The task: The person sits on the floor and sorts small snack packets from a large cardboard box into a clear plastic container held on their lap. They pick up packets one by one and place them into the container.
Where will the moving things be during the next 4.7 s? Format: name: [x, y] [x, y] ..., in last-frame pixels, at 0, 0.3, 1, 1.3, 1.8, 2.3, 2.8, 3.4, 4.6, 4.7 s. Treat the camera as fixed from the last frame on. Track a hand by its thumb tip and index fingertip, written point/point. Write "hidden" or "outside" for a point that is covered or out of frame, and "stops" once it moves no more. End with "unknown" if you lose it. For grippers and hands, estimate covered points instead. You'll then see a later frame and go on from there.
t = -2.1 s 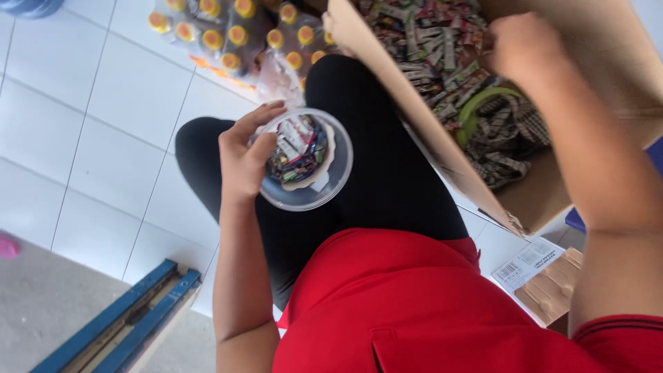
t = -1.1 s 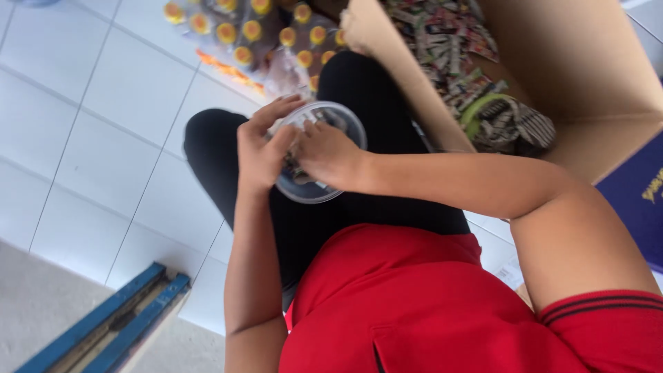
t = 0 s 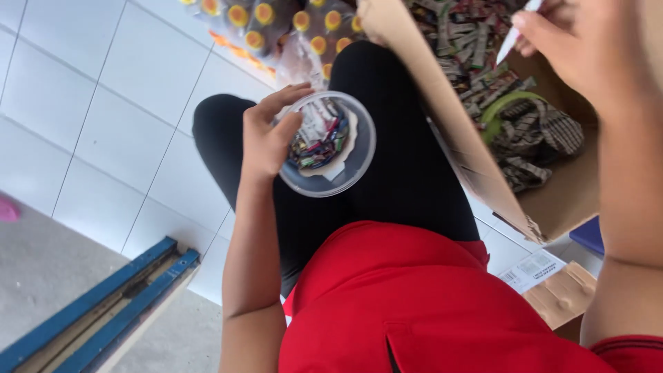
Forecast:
white and magenta snack packet: [516, 32] [328, 156] [311, 122] hidden hidden hidden hidden hidden hidden hidden
white and red snack packet: hidden hidden hidden hidden hidden [436, 104] [309, 123] hidden hidden hidden
white and green snack packet: hidden hidden hidden hidden hidden hidden hidden hidden [486, 17] [441, 65]
right hand: [522, 20]/[532, 8] [350, 162]/[336, 150] [313, 160]/[309, 143] [478, 75]/[468, 72] [491, 51]/[501, 41] [441, 117]/[439, 98] [329, 126]/[320, 111] [325, 139]/[327, 119] [494, 30]/[498, 16] [450, 73]/[455, 47]

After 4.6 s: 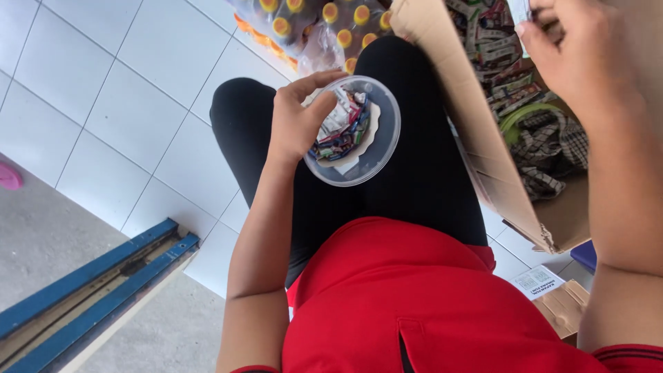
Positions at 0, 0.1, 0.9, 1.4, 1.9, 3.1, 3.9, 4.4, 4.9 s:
white and green snack packet: [520, 15] [473, 56] [334, 108] [340, 102] [341, 103] hidden hidden hidden hidden
left hand: [329, 100]/[341, 80] [329, 98]/[342, 78] [324, 103]/[336, 80] [324, 106]/[339, 81] [326, 107]/[340, 82] [323, 112]/[334, 88] [340, 96]/[344, 82] [337, 95]/[342, 80] [336, 100]/[341, 86]
right hand: [527, 28]/[533, 14] [482, 64]/[490, 38] [341, 127]/[337, 111] [310, 141]/[311, 127] [313, 140]/[308, 125] [542, 85]/[548, 80] [321, 131]/[327, 131] [328, 147]/[328, 139] [559, 55]/[548, 49]

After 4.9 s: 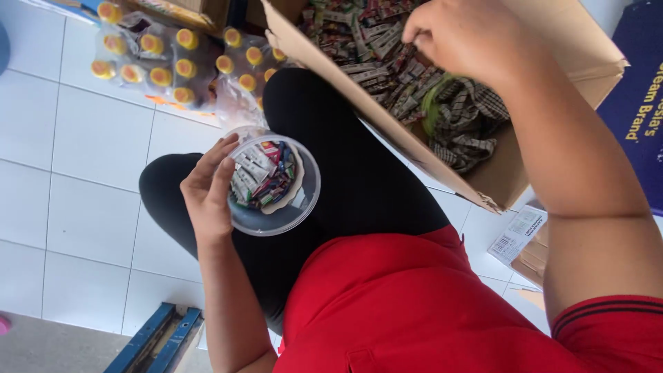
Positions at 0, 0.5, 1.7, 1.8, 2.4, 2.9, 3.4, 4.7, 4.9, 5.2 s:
right hand: [420, 41]/[409, 37] [449, 71]/[444, 69] [379, 74]/[375, 74] [418, 55]/[403, 53] [416, 98]/[407, 82] [358, 171]/[346, 154] [248, 199]/[241, 194] [238, 168]/[239, 166] [254, 187]/[256, 179] [400, 66]/[396, 61]

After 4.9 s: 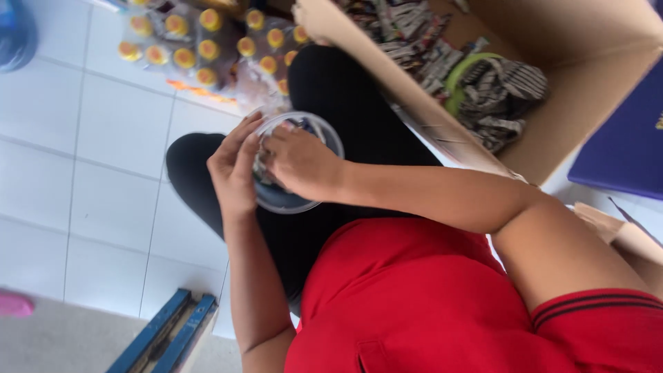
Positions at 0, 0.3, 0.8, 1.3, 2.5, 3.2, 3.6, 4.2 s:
blue-tipped snack packet: hidden hidden hidden hidden hidden [446, 4] [273, 159] hidden
right hand: [273, 175]/[275, 167] [424, 51]/[421, 47] [452, 76]/[455, 74] [345, 177]/[333, 164] outside outside [294, 167]/[279, 156] [295, 179]/[296, 172]

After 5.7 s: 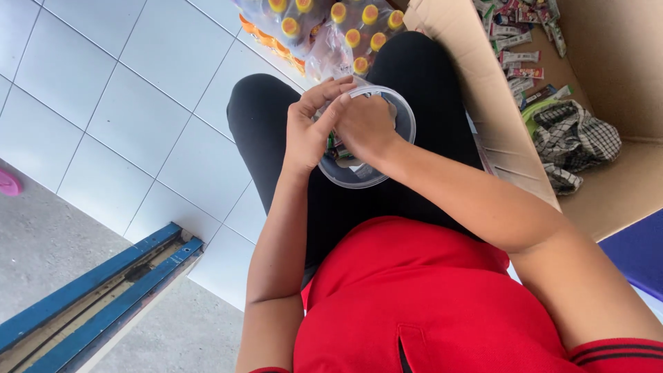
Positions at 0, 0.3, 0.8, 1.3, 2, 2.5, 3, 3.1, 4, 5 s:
right hand: [340, 123]/[342, 122] [341, 125]/[345, 125] [334, 142]/[333, 136] [529, 96]/[510, 87] [579, 75]/[596, 68] [346, 135]/[341, 120] [333, 130]/[336, 127] [336, 137]/[338, 134] [511, 137]/[500, 125] [344, 133]/[342, 122]

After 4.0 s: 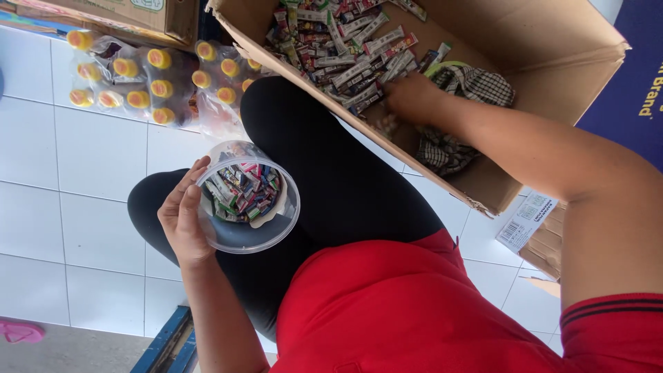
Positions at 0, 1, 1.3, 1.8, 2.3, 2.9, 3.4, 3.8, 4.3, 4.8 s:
clear plastic container: [247, 201] [239, 214] [239, 213] [246, 213] [245, 211] stops
right hand: [401, 112]/[388, 104] [230, 202]/[223, 195] [221, 203]/[223, 200] [390, 59]/[386, 56] [410, 75]/[407, 63] [274, 223]/[244, 212] [240, 194]/[237, 186] [383, 107]/[382, 103] [409, 80]/[412, 76] [404, 92]/[398, 87]

